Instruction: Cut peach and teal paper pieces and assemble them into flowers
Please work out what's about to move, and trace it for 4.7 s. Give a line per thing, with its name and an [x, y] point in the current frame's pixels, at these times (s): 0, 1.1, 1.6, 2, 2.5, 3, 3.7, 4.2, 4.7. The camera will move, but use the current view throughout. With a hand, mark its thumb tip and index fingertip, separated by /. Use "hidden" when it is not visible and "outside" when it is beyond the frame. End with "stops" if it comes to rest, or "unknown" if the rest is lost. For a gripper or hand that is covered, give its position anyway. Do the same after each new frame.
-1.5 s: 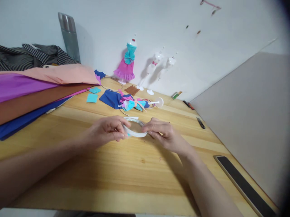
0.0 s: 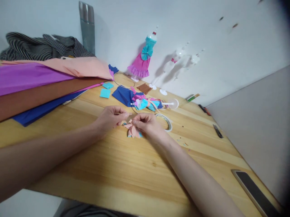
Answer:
peach paper flower: [132, 129] [140, 123] [137, 125] [135, 126] [134, 128] [135, 135] [129, 148] [131, 147] [131, 147]
small piece of tape: [129, 117] hidden hidden [135, 126] [133, 129] [130, 132] hidden hidden hidden
left hand: [129, 115]/[126, 119] [135, 130]/[134, 137] [137, 129]/[131, 133] [137, 127]/[132, 131] [133, 124]/[128, 127] [130, 132]/[126, 134] [119, 141]/[116, 141] [115, 152]/[115, 154] [119, 146]/[116, 148]
right hand: [131, 121]/[134, 126] [139, 115]/[141, 122] [134, 118]/[135, 119] [134, 121]/[134, 121] [134, 122]/[134, 120] [132, 133]/[129, 126] [131, 147]/[123, 142] [134, 141]/[128, 148] [132, 145]/[128, 151]

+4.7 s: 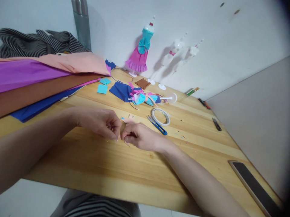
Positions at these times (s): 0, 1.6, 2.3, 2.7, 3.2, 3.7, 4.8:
left hand: [116, 139]/[113, 141] [121, 139]/[117, 141] [124, 132]/[120, 135] [124, 129]/[121, 133] [123, 124]/[123, 127] [122, 128]/[120, 132] [122, 125]/[123, 129]
right hand: [129, 138]/[126, 144] [134, 134]/[135, 136] [127, 134]/[131, 137] [128, 132]/[133, 136] [131, 131]/[136, 135] [129, 133]/[132, 137] [129, 127]/[132, 126]

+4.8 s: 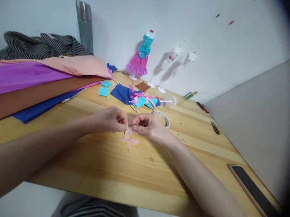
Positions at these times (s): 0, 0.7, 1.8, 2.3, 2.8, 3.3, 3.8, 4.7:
blue thread snips: hidden hidden [161, 134] [156, 126] [155, 130] [157, 129] [157, 130] [146, 137]
small piece of tape: [129, 129] [128, 133] hidden [134, 122] [135, 122] [136, 124] [136, 125] [139, 129]
left hand: [123, 127]/[123, 131] [125, 135]/[118, 140] [124, 132]/[122, 135] [132, 125]/[129, 129] [134, 124]/[129, 128] [134, 128]/[130, 131] [136, 129]/[131, 132] [137, 131]/[134, 133]
right hand: [130, 129]/[133, 129] [136, 139]/[139, 142] [142, 126]/[140, 129] [158, 131]/[158, 130] [154, 131]/[154, 130] [160, 133]/[154, 128] [157, 133]/[153, 127] [146, 140]/[135, 130]

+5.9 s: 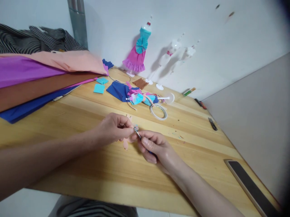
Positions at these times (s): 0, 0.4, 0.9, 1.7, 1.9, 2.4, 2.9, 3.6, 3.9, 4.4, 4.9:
blue thread snips: [142, 140] [142, 141] [153, 125] [151, 134] stops
small piece of tape: [135, 128] [136, 128] [134, 127] [136, 136] [137, 136] [137, 135] hidden hidden hidden hidden hidden
left hand: [134, 133]/[132, 137] [133, 134]/[131, 138] [134, 130]/[130, 134] [134, 137]/[131, 144] [133, 139]/[130, 146] [132, 136]/[130, 149] [118, 119]/[122, 122] [114, 135]/[113, 143] [117, 138]/[115, 145] [117, 138]/[114, 146] [114, 138]/[115, 145]
right hand: [142, 139]/[135, 142] [140, 138]/[134, 141] [153, 128]/[152, 121] [137, 137]/[139, 140] [137, 137]/[139, 142] [138, 138]/[142, 143] [130, 139]/[128, 143] [129, 140]/[124, 142] [128, 141]/[126, 144] stops

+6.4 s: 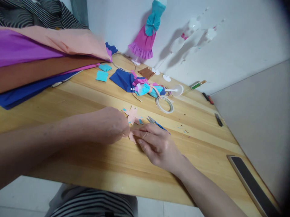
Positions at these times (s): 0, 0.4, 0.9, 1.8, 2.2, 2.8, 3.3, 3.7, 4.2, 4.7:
peach paper flower: [130, 135] [130, 135] [130, 135] [130, 135] [130, 135] [127, 132] [126, 131] [126, 131] [126, 131] [126, 119]
right hand: [141, 139]/[132, 137] [138, 140]/[131, 141] [139, 139]/[132, 141] [138, 140]/[131, 142] [142, 136]/[133, 134] [139, 143]/[128, 144] [138, 143]/[127, 144] [144, 142]/[133, 142] [138, 113]/[133, 113] [139, 114]/[137, 116]

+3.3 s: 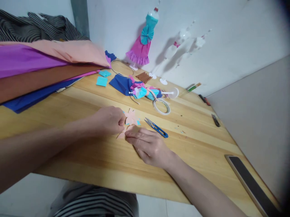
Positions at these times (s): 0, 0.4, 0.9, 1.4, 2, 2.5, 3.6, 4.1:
peach paper flower: [125, 132] [125, 132] [125, 132] [125, 121] [115, 124] stops
peach paper flower: [131, 118] [131, 118] [131, 117] [131, 116] [131, 112] [126, 121] [125, 116] [125, 115]
left hand: [119, 128]/[116, 131] [120, 129]/[117, 132] [122, 125]/[114, 129] [124, 121]/[121, 123] [115, 121]/[109, 122] [112, 118]/[107, 121] [127, 118]/[123, 121] [122, 119]/[118, 124]
right hand: [136, 142]/[126, 144] [141, 141]/[131, 141] [136, 115]/[132, 115] [137, 116]/[135, 118] [135, 110]/[138, 113] [125, 121]/[131, 122] [134, 113]/[129, 107] [124, 117]/[128, 119]

